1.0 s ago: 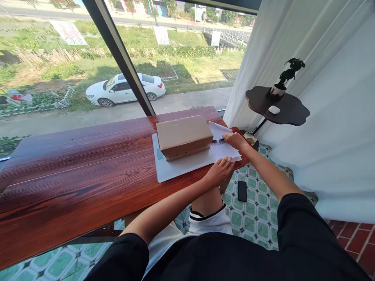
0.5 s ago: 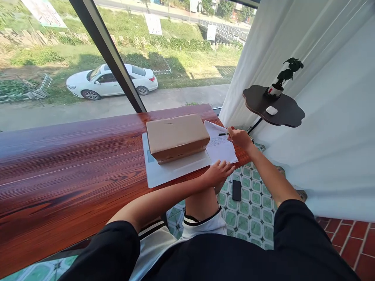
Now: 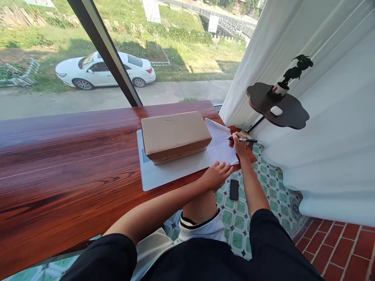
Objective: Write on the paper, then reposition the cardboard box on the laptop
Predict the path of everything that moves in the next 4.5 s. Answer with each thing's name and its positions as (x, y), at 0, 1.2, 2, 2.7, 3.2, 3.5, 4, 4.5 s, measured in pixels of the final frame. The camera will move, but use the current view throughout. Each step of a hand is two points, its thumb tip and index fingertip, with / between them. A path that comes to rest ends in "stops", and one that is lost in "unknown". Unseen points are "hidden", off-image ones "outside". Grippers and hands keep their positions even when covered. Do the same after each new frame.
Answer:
black pen: (242, 140) (237, 140) (238, 139) (237, 139) (237, 138) (244, 137) (226, 133) (224, 132)
left hand: (225, 178)/(232, 168) (227, 176)/(232, 169) (227, 177)/(232, 168) (227, 177)/(232, 168) (226, 176)/(232, 168) (227, 176)/(232, 168) (227, 177)/(232, 169) (224, 188)/(231, 179)
right hand: (232, 134)/(230, 139) (224, 136)/(228, 143) (226, 136)/(229, 142) (225, 137)/(228, 143) (226, 137)/(229, 142) (233, 132)/(233, 138) (234, 134)/(234, 128) (231, 132)/(231, 131)

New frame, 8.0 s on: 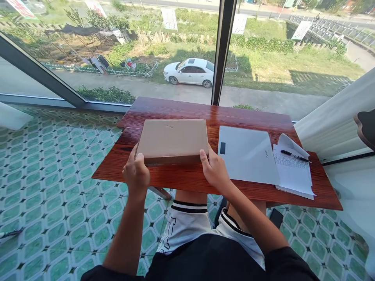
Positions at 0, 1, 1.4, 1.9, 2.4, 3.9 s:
brown cardboard box: (173, 141) (175, 147) (174, 147) (175, 146) (174, 147) (257, 138)
left hand: (138, 154)/(138, 143) (144, 160)/(144, 151) (131, 157)/(130, 147) (145, 157)/(142, 147) (146, 157)/(143, 147) (231, 144)/(221, 131)
right hand: (202, 150)/(202, 141) (200, 155)/(201, 146) (211, 149)/(215, 140) (203, 152)/(209, 141) (202, 153)/(202, 141) (291, 152)/(277, 146)

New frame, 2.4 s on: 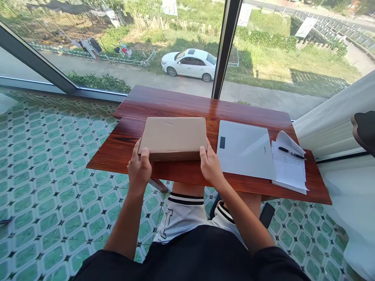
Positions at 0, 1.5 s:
brown cardboard box: (174, 139) (257, 133)
left hand: (145, 149)/(141, 138) (232, 139)/(222, 125)
right hand: (203, 146)/(203, 135) (290, 148)/(276, 142)

